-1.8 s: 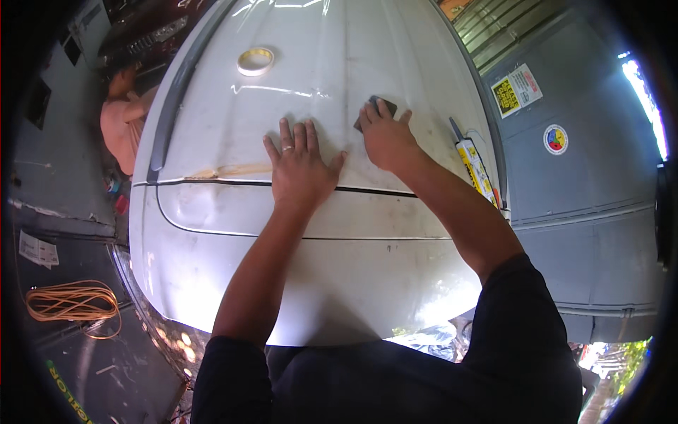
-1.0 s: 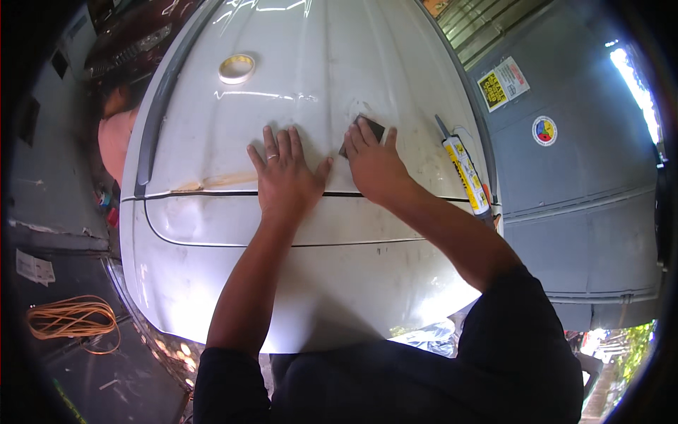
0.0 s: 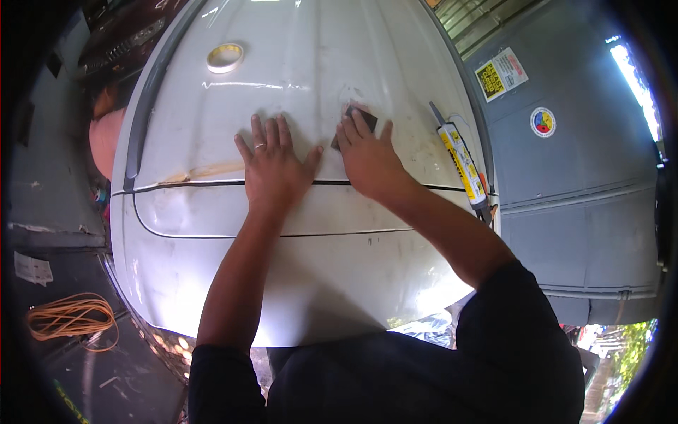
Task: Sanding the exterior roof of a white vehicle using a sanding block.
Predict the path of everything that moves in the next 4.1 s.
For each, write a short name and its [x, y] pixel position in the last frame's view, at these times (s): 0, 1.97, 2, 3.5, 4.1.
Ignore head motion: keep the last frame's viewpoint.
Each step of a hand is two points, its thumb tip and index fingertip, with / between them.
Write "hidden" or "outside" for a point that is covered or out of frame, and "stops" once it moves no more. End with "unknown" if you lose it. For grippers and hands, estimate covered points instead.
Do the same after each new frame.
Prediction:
black sandpaper pad: [355, 127] [358, 94] [355, 107] [392, 136] [419, 128]
left hand: [316, 147]/[277, 115] [322, 150]/[280, 117] [323, 150]/[281, 116] [346, 175]/[331, 137] [374, 150]/[359, 114]
right hand: [350, 141]/[347, 114] [353, 117]/[349, 92] [354, 124]/[349, 99] [370, 152]/[392, 123] [414, 136]/[416, 130]

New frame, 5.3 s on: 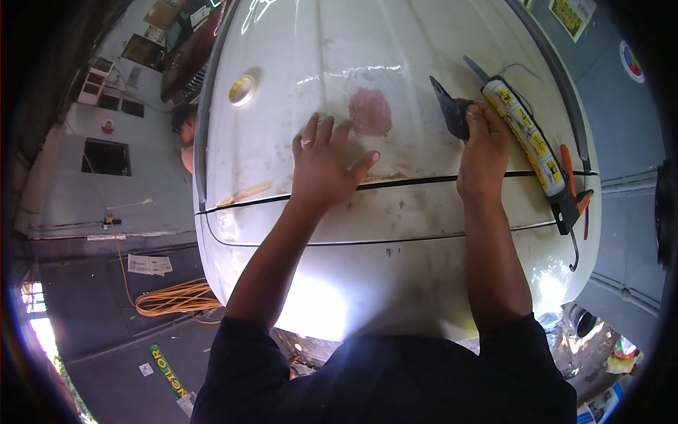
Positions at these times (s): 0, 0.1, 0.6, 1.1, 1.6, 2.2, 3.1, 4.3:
black sandpaper pad: [452, 110] [451, 110] [447, 110] [322, 142] [330, 116] [337, 87] [329, 81] [336, 105]
left hand: [373, 157]/[351, 120] [372, 153]/[349, 115] [366, 161]/[348, 128] [332, 146]/[309, 114] [328, 131]/[338, 108] [329, 107]/[337, 86] [325, 102]/[334, 82] [332, 117]/[338, 95]
right hand: [473, 105]/[460, 106] [472, 105]/[458, 107] [473, 106]/[461, 106] [395, 161]/[374, 144] [421, 131]/[407, 118] [412, 133]/[398, 124] [418, 129]/[400, 116] [425, 132]/[406, 118]

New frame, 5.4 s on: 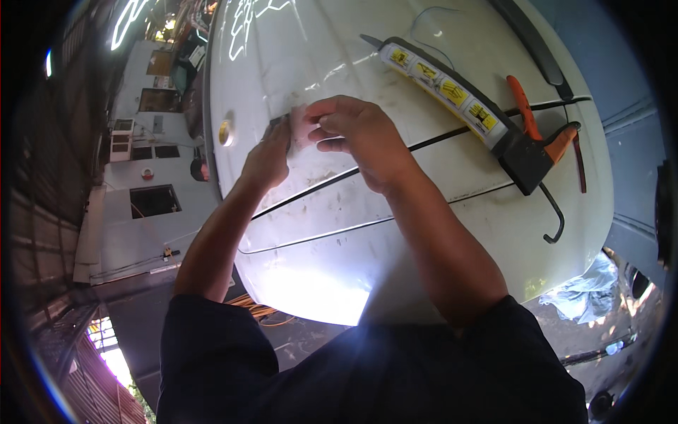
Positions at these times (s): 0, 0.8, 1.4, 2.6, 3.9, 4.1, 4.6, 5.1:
black sandpaper pad: [281, 127] [287, 113] [284, 128] [281, 92] [281, 92] [284, 107] [282, 94] [283, 110]
left hand: [277, 145]/[288, 112] [291, 132]/[291, 107] [281, 143]/[289, 112] [277, 121]/[282, 91] [281, 117]/[288, 89] [284, 120]/[291, 95] [279, 119]/[287, 89] [281, 126]/[289, 96]
right hand: [325, 123]/[310, 117] [340, 121]/[323, 114] [336, 122]/[320, 116] [336, 119]/[318, 113] [336, 121]/[317, 113] [336, 120]/[319, 114] [336, 122]/[318, 116] [332, 124]/[315, 117]

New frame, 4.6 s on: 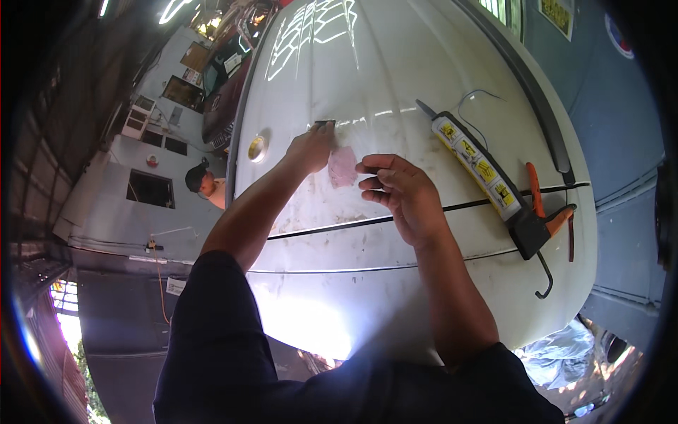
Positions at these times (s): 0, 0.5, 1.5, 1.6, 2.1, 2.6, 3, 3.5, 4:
black sandpaper pad: [324, 128] [322, 144] [317, 161] [320, 141] [322, 146] [323, 151] [320, 151] [331, 125] [368, 199]
left hand: [316, 151]/[329, 125] [316, 158]/[330, 132] [308, 173]/[321, 148] [311, 159]/[322, 135] [314, 157]/[329, 136] [314, 161]/[329, 138] [310, 158]/[326, 138] [311, 131]/[326, 113] [351, 200]/[357, 182]
right hand: [384, 170]/[368, 161] [380, 171]/[364, 161] [385, 167]/[368, 156] [386, 167]/[369, 156] [387, 167]/[370, 157] [391, 162]/[373, 153] [384, 165]/[366, 157] [387, 159]/[373, 147] [353, 191]/[352, 178]

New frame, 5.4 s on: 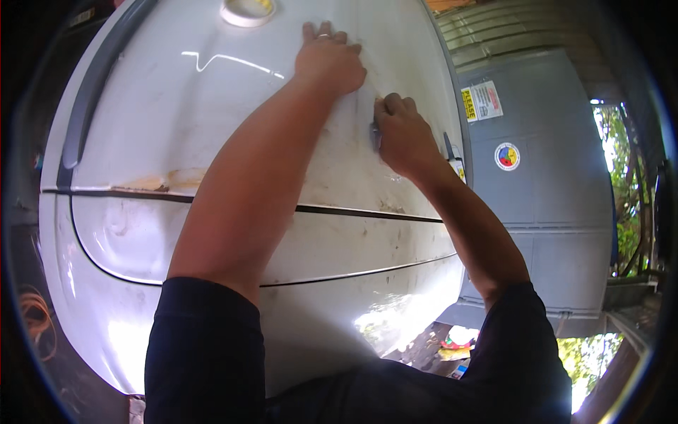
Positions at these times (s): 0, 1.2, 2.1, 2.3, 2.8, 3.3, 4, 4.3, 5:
black sandpaper pad: [377, 131] [386, 122] [377, 121] [371, 117] [376, 91] [366, 116] [369, 111] stops
right hand: [388, 119]/[387, 106] [393, 120]/[389, 91] [378, 116]/[382, 89] [375, 116]/[379, 92] [381, 110]/[381, 87] [374, 124]/[376, 97] [376, 125]/[378, 97] stops

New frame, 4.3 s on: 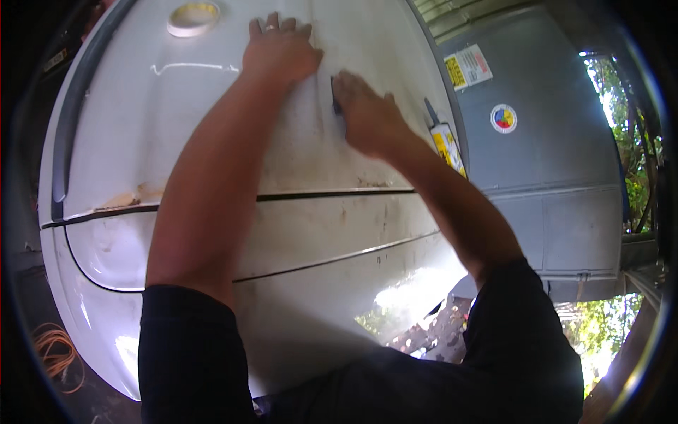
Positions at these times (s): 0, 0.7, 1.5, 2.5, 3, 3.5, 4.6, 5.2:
black sandpaper pad: [336, 95] [340, 91] [410, 108] [419, 135] [426, 133] stops
left hand: [316, 50]/[301, 23] [319, 53]/[306, 24] [301, 55]/[291, 27] [329, 70]/[326, 67] [323, 66]/[317, 63] [316, 59]/[311, 55] stops
right hand: [347, 106]/[341, 78] [352, 108]/[344, 75] [424, 121]/[420, 113] [430, 152]/[427, 143] stops

